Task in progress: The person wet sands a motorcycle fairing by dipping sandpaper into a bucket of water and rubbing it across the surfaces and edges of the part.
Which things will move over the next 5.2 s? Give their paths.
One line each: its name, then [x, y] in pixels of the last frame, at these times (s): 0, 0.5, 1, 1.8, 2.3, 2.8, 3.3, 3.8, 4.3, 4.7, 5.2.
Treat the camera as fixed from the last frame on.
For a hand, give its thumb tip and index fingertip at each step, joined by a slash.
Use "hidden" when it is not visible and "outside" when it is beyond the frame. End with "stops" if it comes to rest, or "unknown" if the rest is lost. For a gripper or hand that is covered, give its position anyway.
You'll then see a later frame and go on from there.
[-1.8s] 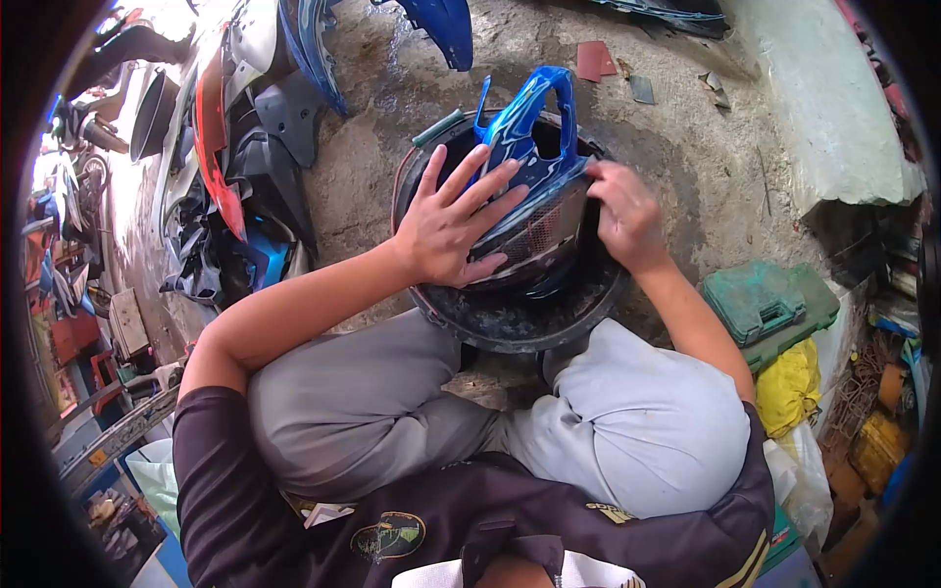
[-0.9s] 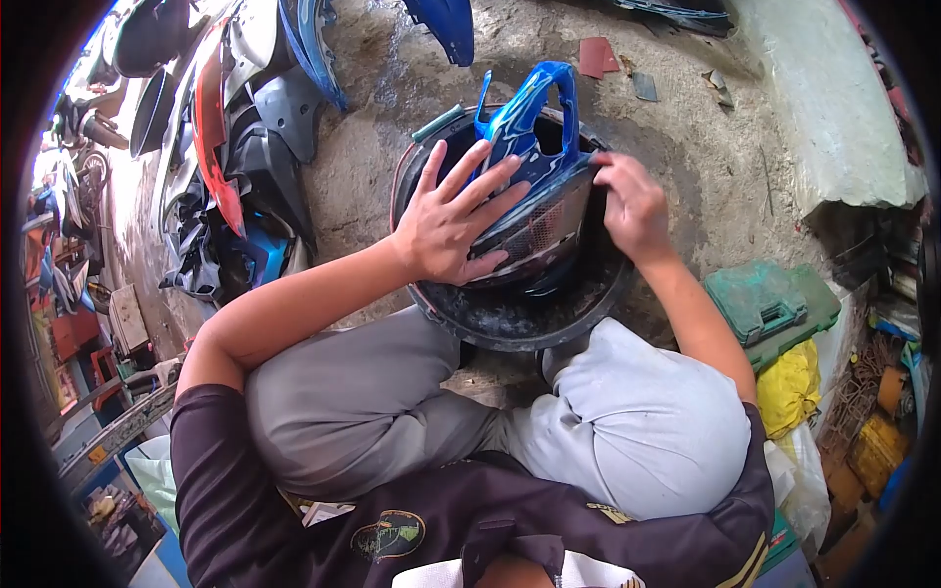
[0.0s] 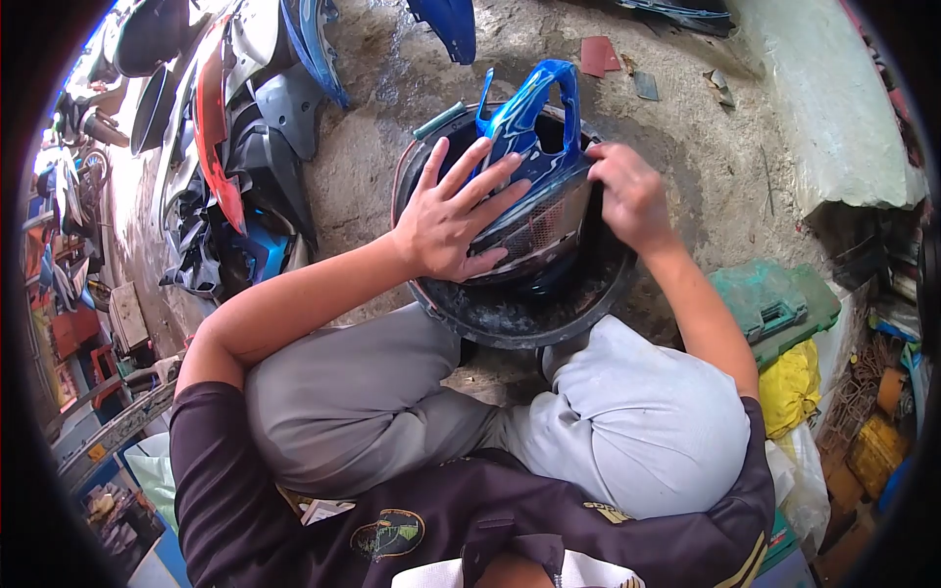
blue motorcycle fairing with mesh panel: [531, 178] [532, 176] hidden hidden [533, 174] [531, 174] [533, 173] [533, 174] [530, 182] [523, 200] [523, 200]
small red and gray sandpaper piece: [593, 151] [595, 153] [592, 156] [590, 158] [592, 153] [590, 154] [566, 185] [570, 179] [653, 163] [702, 162] [753, 171]
right hand: [605, 177]/[596, 173] [602, 187]/[595, 182] [600, 188]/[593, 182] [605, 185]/[597, 183] [602, 183]/[594, 181] [601, 184]/[596, 182] [588, 203]/[583, 204] [584, 212]/[575, 207] [663, 141]/[653, 135] [706, 129]/[682, 105] [761, 172]/[728, 119]

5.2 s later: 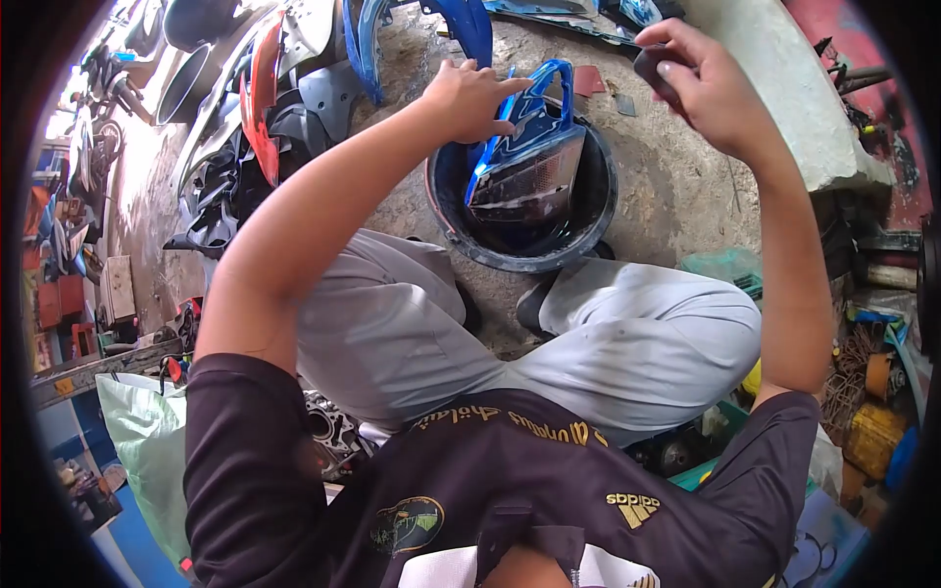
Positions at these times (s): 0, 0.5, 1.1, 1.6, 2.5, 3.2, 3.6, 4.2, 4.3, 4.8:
blue motorcycle fairing with mesh panel: [529, 151] [528, 158] [490, 133] [454, 120] [447, 117] [443, 95] [432, 88] stops
small red and gray sandpaper piece: [657, 71] [616, 144] [576, 156] [568, 175] [563, 192] hidden hidden hidden hidden hidden
left hand: [510, 134]/[534, 84] [536, 136]/[542, 102] [472, 137]/[451, 112] [458, 119]/[444, 92] [465, 152]/[431, 93] [454, 133]/[420, 77] [451, 130]/[414, 72] [439, 135]/[414, 70] stops
right hand: [660, 68]/[639, 49] [611, 135]/[607, 121] [564, 150]/[568, 146] [544, 148]/[543, 150] [551, 176]/[550, 176] [548, 172]/[540, 182] [558, 185]/[544, 182] [532, 37]/[509, 50] [486, 14]/[471, 32] [548, 42]/[538, 54]

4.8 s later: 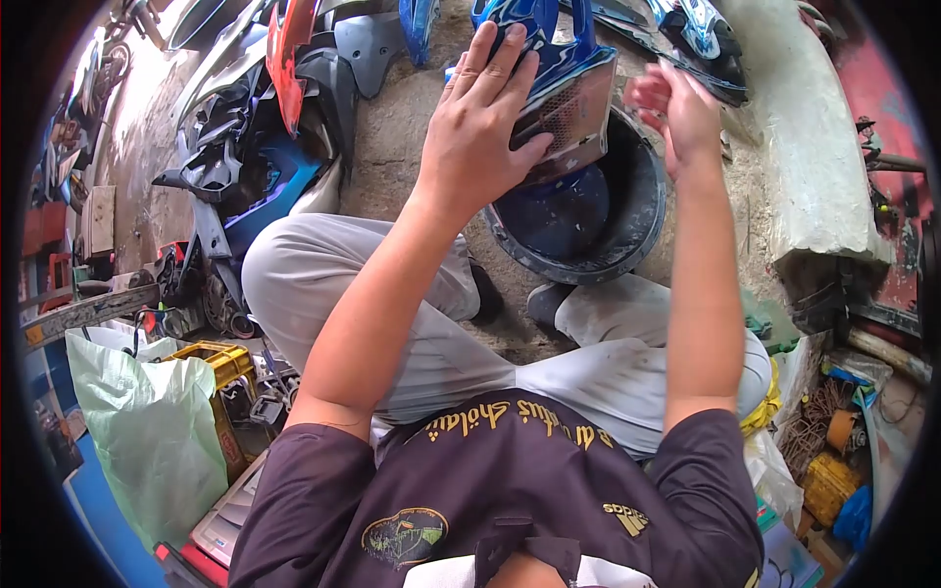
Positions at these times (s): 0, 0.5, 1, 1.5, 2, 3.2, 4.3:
blue motorcycle fairing with mesh panel: [541, 76] [541, 76] [546, 69] [563, 90] hidden [519, 68] [527, 68]
left hand: [539, 133]/[536, 58] [533, 119]/[527, 54] [538, 117]/[531, 49] [544, 139]/[558, 69] unknown
right hand: [660, 67]/[644, 73] [591, 182]/[588, 192] [600, 189]/[588, 186] [665, 60]/[638, 75] [605, 99]/[608, 76] [556, 194]/[566, 191] [525, 236]/[526, 230]

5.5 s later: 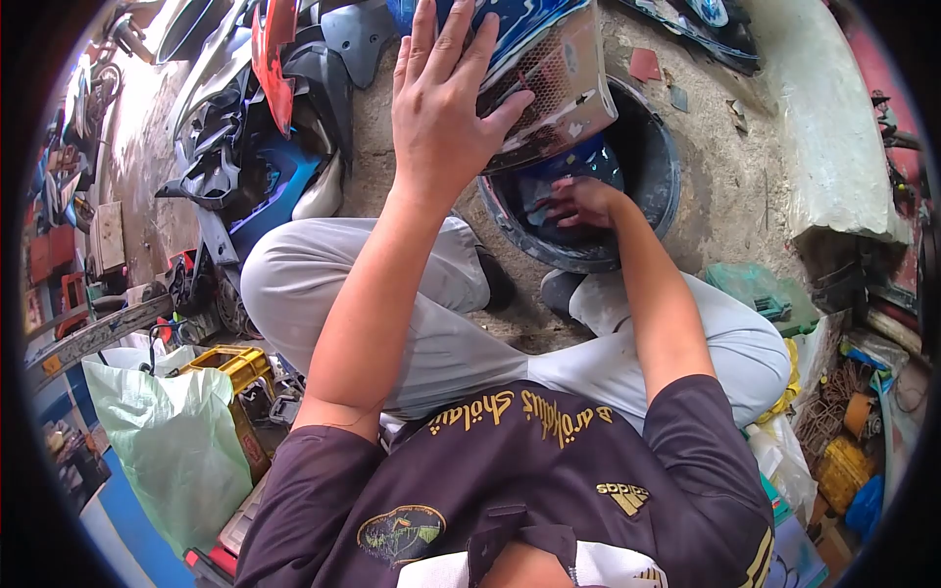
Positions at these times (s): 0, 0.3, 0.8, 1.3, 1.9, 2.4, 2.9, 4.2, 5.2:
blue motorcycle fairing with mesh panel: [514, 48] [514, 48] [519, 44] [520, 46] [521, 48] [524, 49] [538, 57] [550, 55] [590, 121]
small red and gray sandpaper piece: hidden hidden hidden hidden hidden hidden [624, 173] [633, 123] [701, 170]
right hand: [552, 196]/[546, 191] [564, 176]/[571, 161] [548, 210]/[546, 198] [565, 223]/[557, 220] [557, 198]/[558, 190] [563, 198]/[559, 188] [617, 166]/[624, 155] [614, 115]/[621, 96] [687, 159]/[691, 140]

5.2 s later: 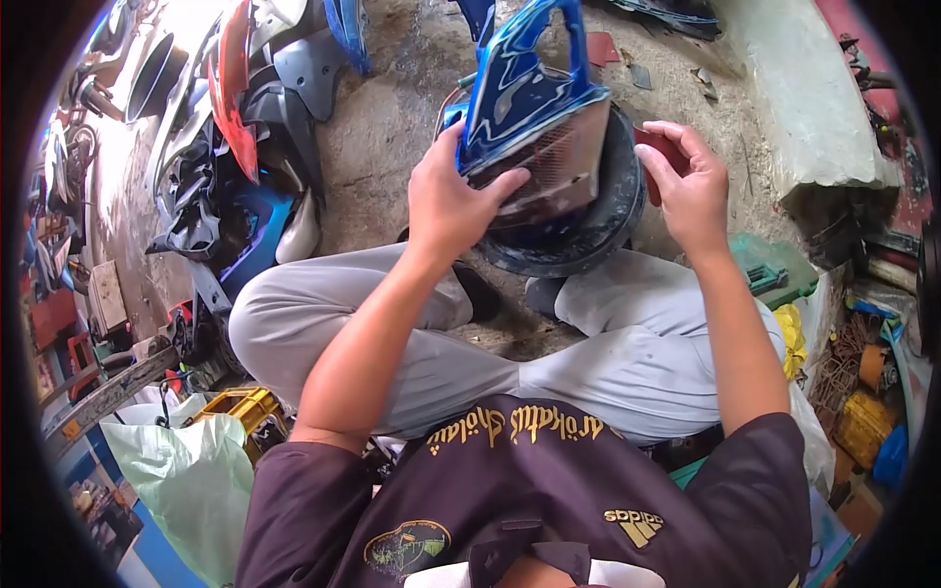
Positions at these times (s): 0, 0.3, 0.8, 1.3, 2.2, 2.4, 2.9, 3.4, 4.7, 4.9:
blue motorcycle fairing with mesh panel: [532, 125] [541, 133] [551, 139] [546, 148] [546, 132] [548, 127] [541, 133] stops
small red and gray sandpaper piece: [657, 156] [618, 139] [609, 145] [598, 148] [590, 149] [597, 143] [588, 146] [577, 153] [581, 146] [570, 159]
left hand: [521, 175]/[469, 128] [520, 196]/[476, 119] [541, 160]/[533, 74] [529, 178]/[511, 101] [533, 164]/[558, 129] [535, 172]/[554, 131] [545, 197]/[540, 141] [535, 190]/[540, 140] stops
right hand: [639, 146]/[642, 125] [608, 132]/[605, 112] [586, 148]/[603, 129] [590, 150]/[591, 136] [589, 162]/[585, 147] [592, 157]/[590, 142] [594, 152]/[590, 140] [584, 161]/[580, 149] [577, 160]/[574, 150] [575, 163]/[571, 156]

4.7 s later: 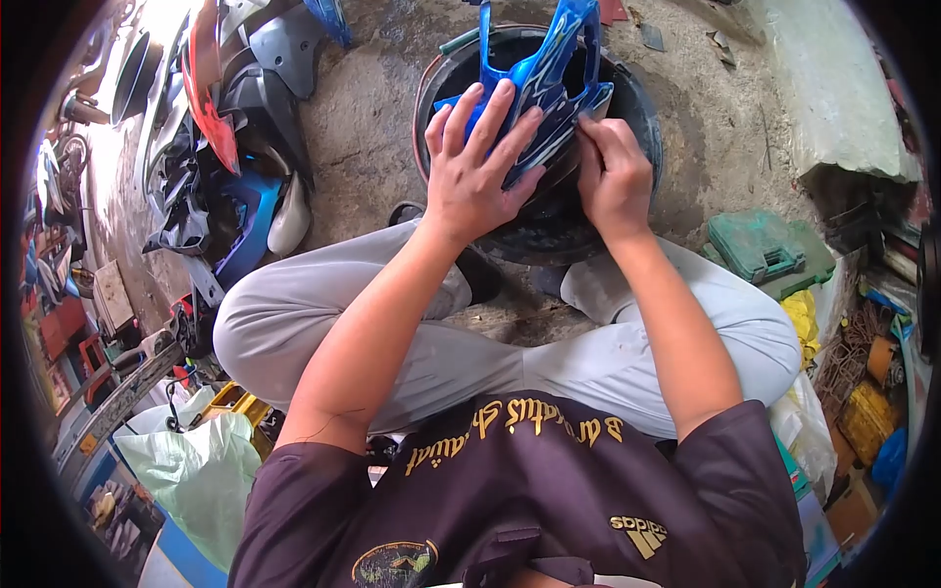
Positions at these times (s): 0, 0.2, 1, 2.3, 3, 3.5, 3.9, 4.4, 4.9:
small red and gray sandpaper piece: [585, 121] [572, 136] [581, 127] [559, 147] [566, 141] [607, 105] [602, 109] [586, 122] [599, 114]
right hand: [582, 136]/[577, 125] [579, 140]/[574, 132] [589, 131]/[585, 128] [565, 154]/[562, 147] [571, 153]/[564, 143] [604, 124]/[598, 113] [596, 133]/[589, 119] [594, 132]/[588, 117] [601, 128]/[596, 118]

